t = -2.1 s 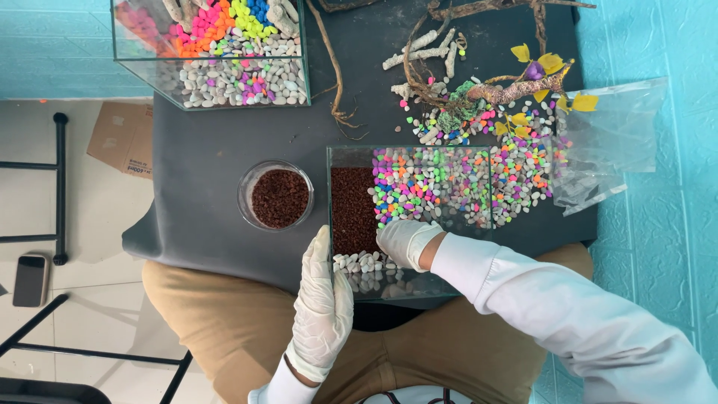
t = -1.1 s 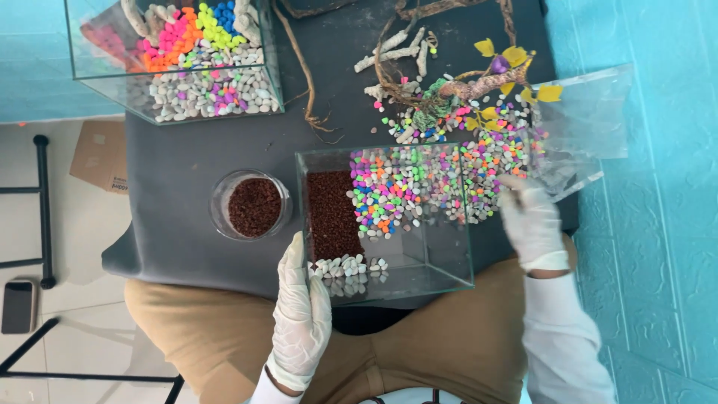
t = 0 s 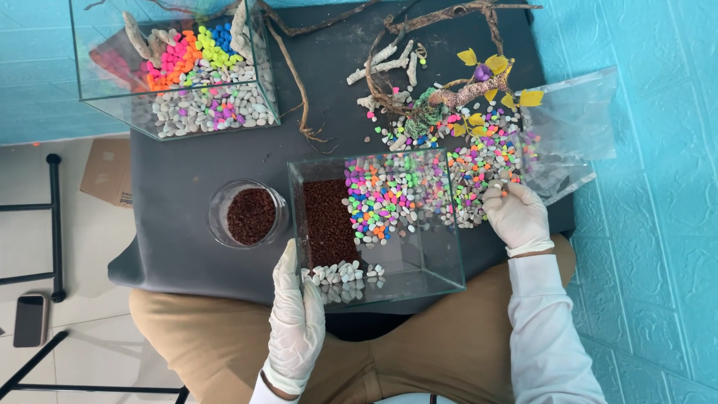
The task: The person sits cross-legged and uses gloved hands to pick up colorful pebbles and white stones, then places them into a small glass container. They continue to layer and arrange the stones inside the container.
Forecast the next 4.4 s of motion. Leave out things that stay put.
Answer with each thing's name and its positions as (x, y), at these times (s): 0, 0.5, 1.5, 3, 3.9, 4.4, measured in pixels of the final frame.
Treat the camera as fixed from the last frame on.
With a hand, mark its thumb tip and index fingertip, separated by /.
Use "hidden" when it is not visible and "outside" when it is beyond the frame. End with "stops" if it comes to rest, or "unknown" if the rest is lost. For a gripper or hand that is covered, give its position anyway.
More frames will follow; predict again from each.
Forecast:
right hand: (508, 185)/(506, 177) (508, 181)/(494, 167) (388, 259)/(379, 260) (380, 256)/(380, 246) (375, 247)/(373, 249) (380, 242)/(366, 247)

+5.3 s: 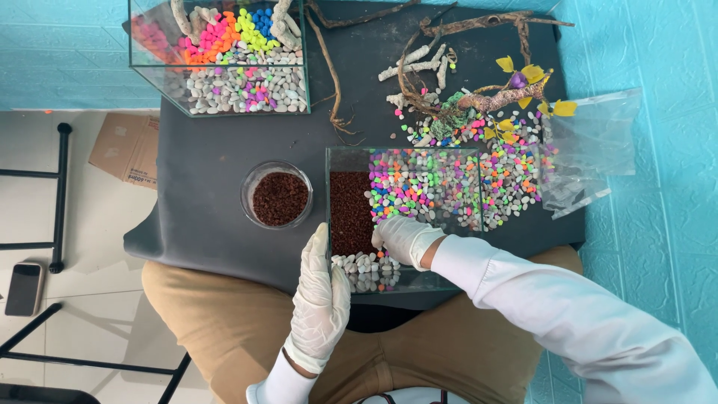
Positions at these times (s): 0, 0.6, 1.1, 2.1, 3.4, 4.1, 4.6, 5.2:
handful of mixed colorful and white pebbles: hidden hidden (503, 172) (528, 181) (513, 164) (523, 192) (414, 229) (378, 237)
right hand: (393, 247)/(379, 240) (542, 177)/(532, 168) (469, 182)/(485, 161) (544, 172)/(524, 162) (501, 163)/(500, 158) (525, 170)/(517, 163) (396, 214)/(382, 225) (375, 239)/(377, 246)

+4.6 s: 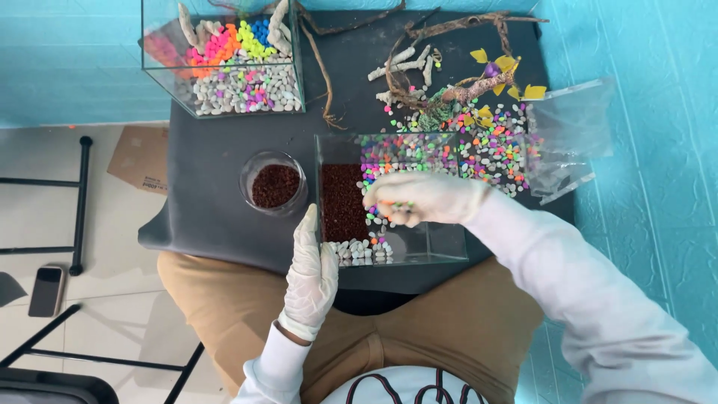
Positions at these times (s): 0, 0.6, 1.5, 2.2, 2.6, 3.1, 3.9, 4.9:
handful of mixed colorful and white pebbles: (396, 206) (372, 225) hidden hidden (375, 223) (380, 223) hidden hidden
right hand: (379, 192)/(367, 204) (368, 227)/(371, 235) (358, 222)/(379, 213) (353, 228)/(370, 215) (353, 213)/(368, 229) (368, 218)/(367, 225) (367, 224)/(377, 225) (364, 218)/(372, 226)

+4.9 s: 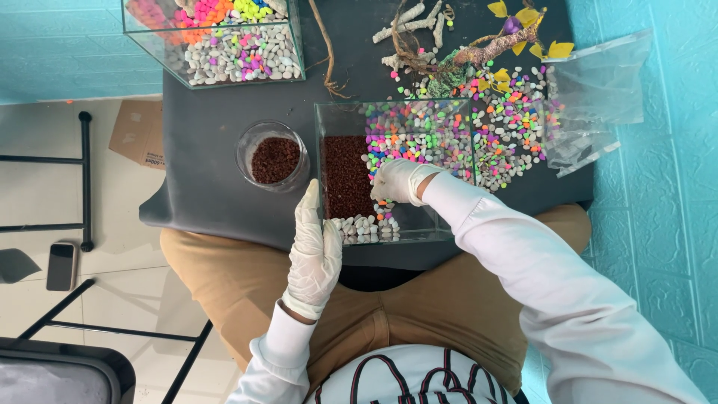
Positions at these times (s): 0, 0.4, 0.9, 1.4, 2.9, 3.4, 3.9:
right hand: (373, 195)/(382, 204) (380, 198)/(387, 204) (371, 189)/(375, 194) (372, 195)/(377, 193) (408, 208)/(410, 208) (391, 185)/(387, 198) (376, 201)/(371, 202)

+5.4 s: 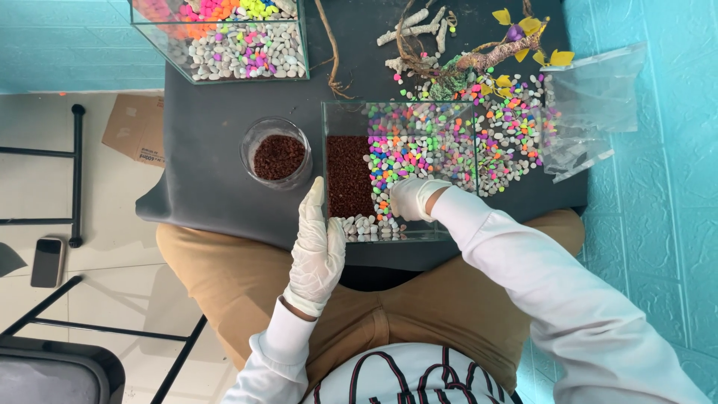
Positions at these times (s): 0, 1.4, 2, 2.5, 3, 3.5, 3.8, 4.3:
right hand: (406, 212)/(407, 208) (384, 213)/(392, 214) (414, 215)/(412, 211) (407, 224)/(407, 210) (403, 221)/(410, 209) (399, 214)/(413, 207) (403, 214)/(412, 207) (384, 206)/(399, 207)

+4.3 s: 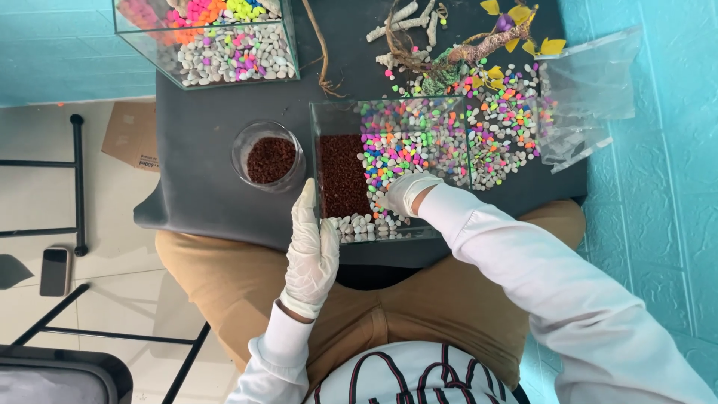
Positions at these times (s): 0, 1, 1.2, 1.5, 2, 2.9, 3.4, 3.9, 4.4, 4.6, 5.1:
left hand: (323, 221)/(310, 181) (325, 220)/(311, 181) (325, 220)/(311, 181) (326, 219)/(311, 180) (343, 215)/(327, 176) (393, 166)/(400, 167) (398, 206)/(397, 199) (406, 222)/(407, 218) (399, 233)/(401, 229) (402, 228)/(404, 225) (392, 226)/(393, 225)
right hand: (381, 205)/(397, 205) (385, 214)/(399, 207) (381, 218)/(398, 208) (378, 214)/(395, 211) (381, 145)/(367, 154) (428, 94)/(413, 108) (435, 98)/(417, 112) (432, 92)/(414, 104) (424, 97)/(409, 105) (417, 104)/(404, 112) (412, 113)/(401, 123)

